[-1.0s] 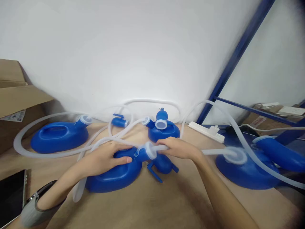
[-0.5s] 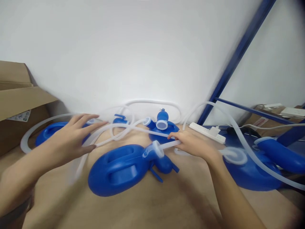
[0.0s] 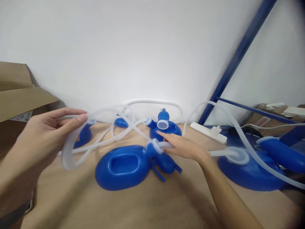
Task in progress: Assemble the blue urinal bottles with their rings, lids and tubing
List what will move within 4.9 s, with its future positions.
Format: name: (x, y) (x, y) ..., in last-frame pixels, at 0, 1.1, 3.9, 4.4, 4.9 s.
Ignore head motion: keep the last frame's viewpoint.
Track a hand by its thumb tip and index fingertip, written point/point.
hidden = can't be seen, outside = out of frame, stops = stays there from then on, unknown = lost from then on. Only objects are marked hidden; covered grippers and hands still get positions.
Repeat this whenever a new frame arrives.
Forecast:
white corrugated tube: (98, 113) (152, 142) (162, 187) (187, 186) (185, 213)
blue funnel receiver with handle: (166, 164) (166, 164) (172, 181) (201, 203) (249, 127)
left hand: (89, 116)/(87, 115) (113, 140)/(115, 136) (113, 144)/(110, 137) (99, 120)/(98, 123) (131, 134)/(127, 139)
right hand: (163, 147)/(157, 132) (162, 126)/(154, 123) (165, 180)/(160, 166) outside/(172, 187) (236, 144)/(284, 86)

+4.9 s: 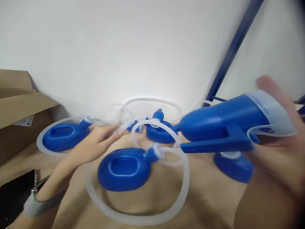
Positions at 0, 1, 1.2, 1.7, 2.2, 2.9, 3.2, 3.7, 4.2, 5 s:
white corrugated tube: (179, 204) (158, 206) (158, 206) (155, 210) (175, 194) (156, 191) (151, 190) (149, 193) (145, 194) (157, 193)
blue funnel receiver with handle: (231, 123) (165, 122) (166, 123) (166, 126) (165, 124) (165, 133) (165, 135) (165, 138) stops
left hand: (128, 134)/(125, 139) (125, 134)/(120, 136) (126, 135)/(122, 138) (129, 135)/(128, 128) (128, 135)/(127, 137) (128, 134)/(123, 145) (128, 134)/(120, 146) (130, 135)/(126, 145) (133, 142)/(128, 149) (135, 143)/(131, 151)
right hand: (220, 138)/(257, 86) (170, 126)/(173, 105) (173, 132)/(175, 106) (174, 134)/(178, 113) (171, 128)/(173, 114) (167, 150)/(174, 122) (168, 156)/(174, 125) (162, 157)/(174, 129) (169, 155)/(178, 125) (170, 156)/(176, 126)

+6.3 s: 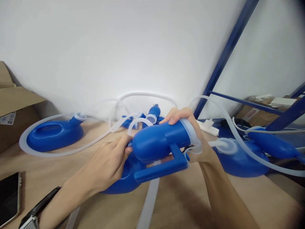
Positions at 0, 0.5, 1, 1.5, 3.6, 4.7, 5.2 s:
white corrugated tube: (150, 200) (163, 199) (146, 188) (134, 180) (122, 179) (107, 178) (94, 175)
blue funnel receiver with handle: (162, 141) (174, 129) (173, 116) (167, 121) (160, 124) (159, 130) (156, 128)
left hand: (130, 146)/(131, 148) (131, 144)/(136, 123) unknown
right hand: (167, 164)/(170, 125) (178, 146)/(186, 113) (173, 134)/(189, 104) (170, 139)/(179, 108) (165, 143)/(172, 111) (168, 144)/(170, 119) (165, 131)/(166, 120)

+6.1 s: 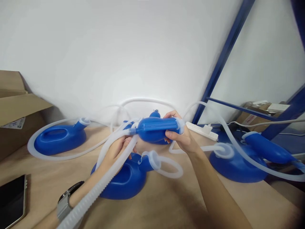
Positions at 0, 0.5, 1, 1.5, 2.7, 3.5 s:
white corrugated tube: (107, 178) (105, 179) (115, 179) (116, 180) (132, 180) (131, 180)
blue funnel receiver with handle: (158, 130) (156, 131) (158, 130) (156, 131) (154, 138) (150, 139)
left hand: (131, 138)/(136, 140) (130, 137)/(133, 142) (131, 137)/(135, 137) (131, 137)/(135, 143) (138, 140)/(132, 150) (130, 140)/(128, 144)
right hand: (164, 133)/(166, 120) (161, 135)/(164, 123) (163, 134)/(166, 120) (160, 137)/(164, 122) (162, 144)/(160, 136) (158, 147)/(151, 145)

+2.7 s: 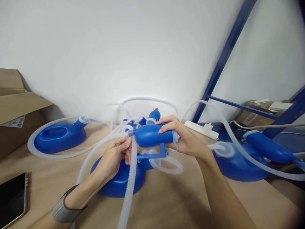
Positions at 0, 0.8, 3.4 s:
white corrugated tube: (132, 178) (131, 179) (163, 214)
blue funnel receiver with handle: (153, 136) (150, 137) (114, 112)
left hand: (138, 139)/(132, 149) (130, 138)/(127, 142) (93, 125)/(85, 132)
right hand: (162, 143)/(160, 135) (158, 146)/(151, 143) (162, 124)/(162, 124)

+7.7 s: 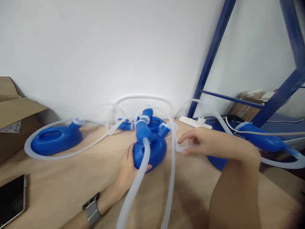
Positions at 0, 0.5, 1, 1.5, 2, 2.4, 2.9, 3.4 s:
blue urinal bottle: (151, 153) (169, 141) (164, 135) stops
white corrugated tube: (171, 188) (179, 199) (159, 186) (157, 187) (160, 170) stops
blue funnel receiver with handle: (143, 130) (164, 122) (165, 117) stops
blue urinal bottle: (56, 140) (56, 140) (56, 140) (56, 140) (62, 142) (83, 167) stops
white corrugated tube: (30, 152) (30, 152) (30, 152) (30, 152) (30, 152) outside outside outside
left hand: (148, 163)/(133, 143) (169, 148)/(157, 131) (140, 142)/(142, 139) (86, 162)/(89, 159) (82, 130)/(72, 127) (106, 148)/(100, 143) (107, 151)/(98, 146) (108, 151)/(98, 144)
right hand: (179, 151)/(178, 146) (175, 147)/(176, 143) (171, 141)/(169, 137) (172, 141)/(168, 133) (119, 172)/(117, 158) (111, 148)/(110, 129) (102, 141)/(105, 141) (112, 118)/(110, 127)

